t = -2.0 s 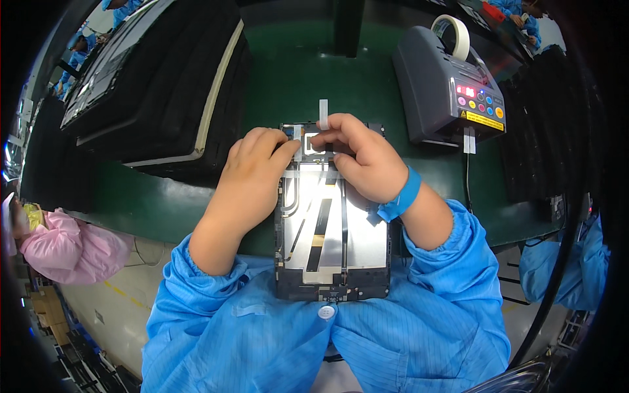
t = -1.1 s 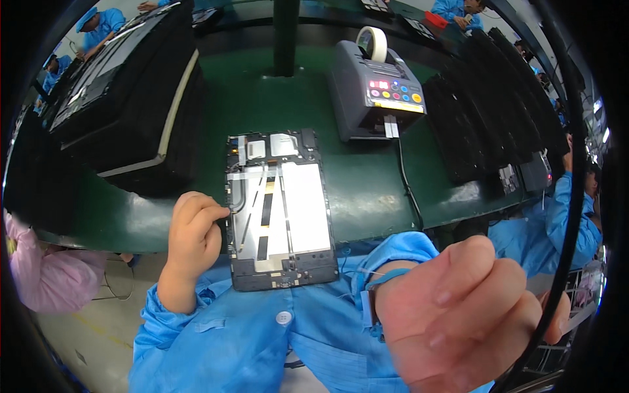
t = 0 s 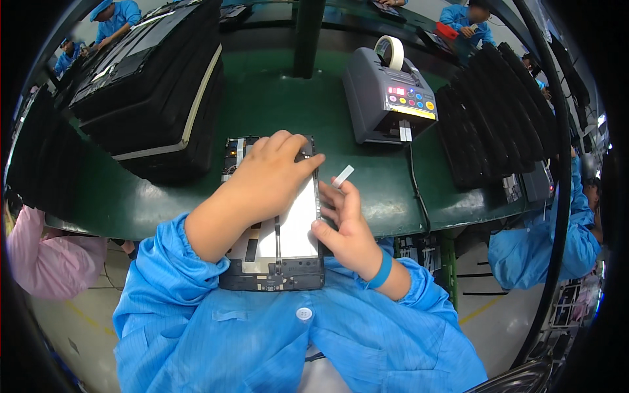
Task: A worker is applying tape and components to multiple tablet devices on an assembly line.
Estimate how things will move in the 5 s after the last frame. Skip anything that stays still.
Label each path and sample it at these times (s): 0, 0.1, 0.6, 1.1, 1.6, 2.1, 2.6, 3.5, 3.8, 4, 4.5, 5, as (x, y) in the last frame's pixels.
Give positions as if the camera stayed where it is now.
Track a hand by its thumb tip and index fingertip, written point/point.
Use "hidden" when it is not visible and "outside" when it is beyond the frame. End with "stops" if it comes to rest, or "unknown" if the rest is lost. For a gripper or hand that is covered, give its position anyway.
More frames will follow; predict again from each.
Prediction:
opened tablet with silver backplate: (274, 216) (274, 216) (274, 216) (274, 216) (274, 216) (274, 216) (274, 216) (280, 199) (163, 43) (131, 10) (153, 31) (140, 44)
short translucent tape strip: (343, 176) (351, 162) (317, 115) (310, 143) (299, 166) (311, 159) (310, 164) (322, 142) hidden hidden hidden hidden
left hand: (297, 179)/(314, 163) (290, 180)/(306, 163) (280, 179)/(295, 164) (278, 170)/(293, 159) (285, 166)/(292, 160) (297, 166)/(297, 161) (298, 167)/(297, 160) (258, 302)/(224, 222) (144, 189)/(81, 44) (90, 80)/(81, 21) (78, 80)/(92, 65) (64, 92)/(73, 84)
right hand: (318, 218)/(337, 177) (326, 202)/(341, 166) (304, 157)/(311, 127) (316, 147)/(318, 147) (304, 165)/(309, 165) (316, 159)/(324, 153) (312, 156)/(329, 152) (352, 244)/(340, 188) outside/(267, 8) outside/(201, 6) outside outside

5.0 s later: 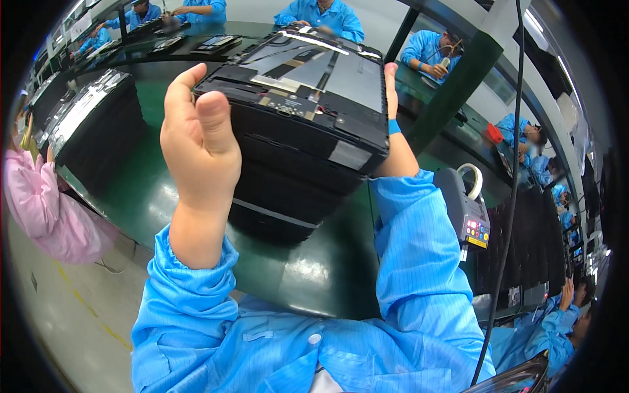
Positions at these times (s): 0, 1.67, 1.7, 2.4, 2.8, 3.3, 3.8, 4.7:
opened tablet with silver backplate: (300, 79) (407, 98) stops
opened tablet with silver backplate: hidden (569, 253) (569, 253) (569, 253) (569, 253) (569, 244) (592, 251) (432, 293)
short stack of tablets on black foam: (526, 236) (528, 246) (529, 245) (521, 243) (522, 239) (528, 236) (543, 233) (406, 299)
left hand: (223, 86)/(210, 70) (489, 283)/(475, 261) (488, 285)/(475, 262) (483, 301)/(469, 271) (515, 244)/(492, 224) (517, 241)/(497, 221) (535, 232)/(507, 208) (329, 262)/(345, 259)
right hand: (398, 63)/(360, 60) (516, 290)/(507, 276) (516, 290)/(507, 276) (519, 286)/(513, 271) (547, 259)/(535, 244) (552, 252)/(537, 236) (556, 252)/(538, 234) (461, 295)/(432, 260)

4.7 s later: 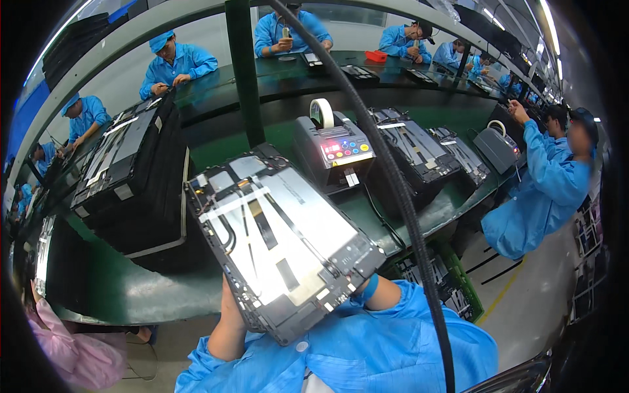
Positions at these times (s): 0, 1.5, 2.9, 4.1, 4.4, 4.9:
short stack of tablets on black foam: (285, 257) (271, 251) (285, 259) (279, 257) stops
short translucent tape strip: (349, 180) (349, 180) (358, 180) (225, 147) (203, 155) (178, 172)
short translucent tape strip: (355, 179) (355, 179) (363, 178) (229, 126) (197, 139) (174, 169)
left hand: (228, 265)/(249, 254) (179, 190)/(203, 172) (192, 193)/(211, 174) (193, 211)/(207, 190) (197, 217)/(214, 200) (197, 220)/(217, 205)
right hand: (337, 221)/(301, 207) (339, 316)/(337, 240) (366, 175)/(362, 181) (244, 189)/(228, 141) (228, 175)/(196, 147) (214, 186)/(185, 173)

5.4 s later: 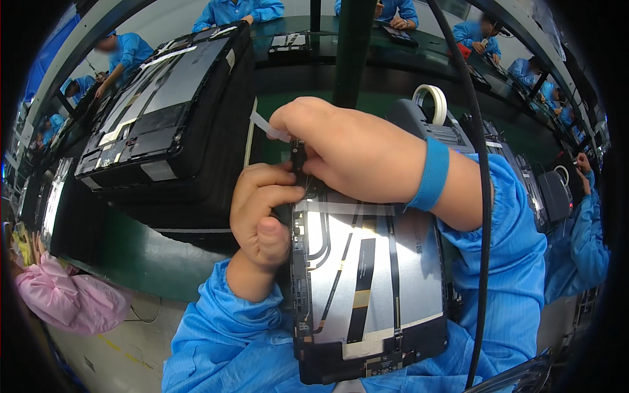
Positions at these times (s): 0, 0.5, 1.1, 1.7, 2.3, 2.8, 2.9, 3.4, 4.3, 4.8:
short translucent tape strip: (267, 128) (282, 125) (280, 117) (296, 128) (289, 117) (310, 127) (314, 121) (316, 147) (323, 170) (331, 161)
short translucent tape strip: (262, 122) (280, 119) (277, 111) (293, 108) (292, 104) (303, 112) (308, 100) (299, 104) (327, 89) (314, 101)
left hand: (275, 226)/(299, 191) (278, 230)/(301, 193) (278, 222)/(299, 193) (265, 217)/(293, 182) (274, 225)/(301, 188) (280, 220)/(309, 178) (282, 216)/(313, 176) (276, 223)/(317, 182) (276, 214)/(318, 180) (286, 207)/(322, 181)
right hand: (312, 158)/(280, 132) (322, 162)/(292, 133) (320, 157)/(294, 123) (321, 160)/(304, 123) (322, 154)/(302, 121) (333, 159)/(319, 126) (337, 153)/(322, 118) (334, 157)/(310, 120) (333, 158)/(328, 106) (336, 157)/(331, 114)

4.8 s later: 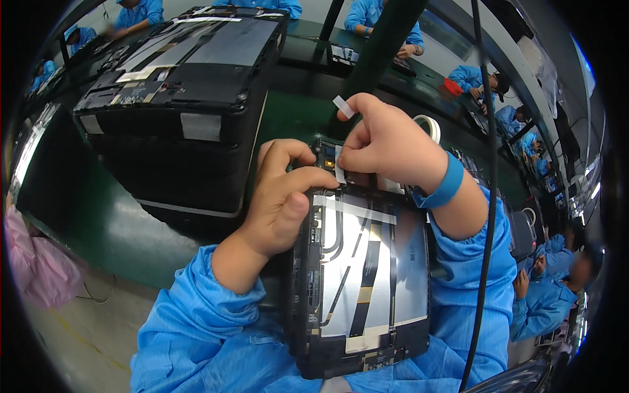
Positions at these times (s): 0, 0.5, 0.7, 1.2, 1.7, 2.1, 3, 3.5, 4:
short translucent tape strip: (343, 106) (348, 122) (348, 137) (347, 155) (382, 312) (396, 243) (403, 137) (393, 195) (391, 190)
left hand: (306, 199)/(329, 182) (308, 202)/(329, 183) (307, 203)/(328, 182) (325, 215)/(330, 180) (381, 328)/(386, 296) (419, 276)/(427, 261) (374, 216)/(391, 189) (372, 204)/(385, 180) (377, 192)/(382, 176)
right hand: (344, 163)/(344, 123) (356, 173)/(346, 135) (361, 183)/(349, 149) (363, 188)/(353, 166) (388, 311)/(391, 300) (437, 272)/(443, 262) (395, 184)/(397, 146) (403, 190)/(401, 187) (396, 187)/(401, 192)

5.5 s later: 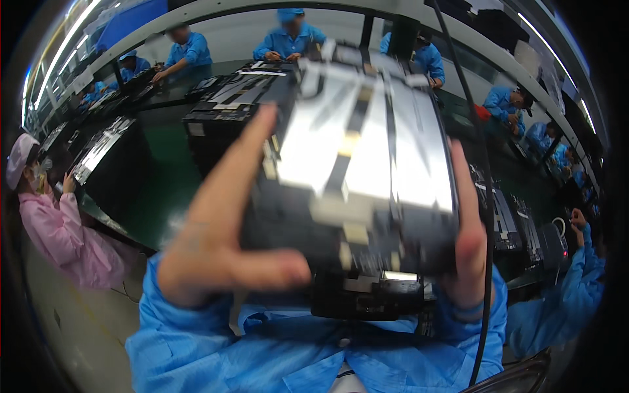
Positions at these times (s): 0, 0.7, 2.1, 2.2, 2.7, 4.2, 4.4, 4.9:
opened tablet with silver backplate: (359, 157) (246, 74) (246, 74) (246, 74) (246, 74) (198, 88) (143, 104) (120, 108)
short stack of tablets on black foam: (366, 290) (366, 290) (366, 290) (366, 290) (369, 254) (360, 200) stops
tall black tablet stack with one white layer: (216, 138) (216, 138) (216, 138) (216, 138) (216, 138) (207, 147) (166, 161) (141, 158)
left hand: (307, 280)/(266, 118) (200, 178)/(196, 125) (211, 192)/(205, 179) (221, 224)/(218, 206) (330, 317)/(320, 251) (164, 199)/(175, 192) (130, 213)/(140, 201) (117, 218)/(121, 207)
right hand: (483, 232)/(442, 141) (317, 106)/(305, 110) (409, 365)/(399, 356) (396, 334)/(404, 333) (363, 328)/(367, 321) (231, 203)/(239, 196) (187, 217)/(203, 206) (154, 217)/(171, 202)

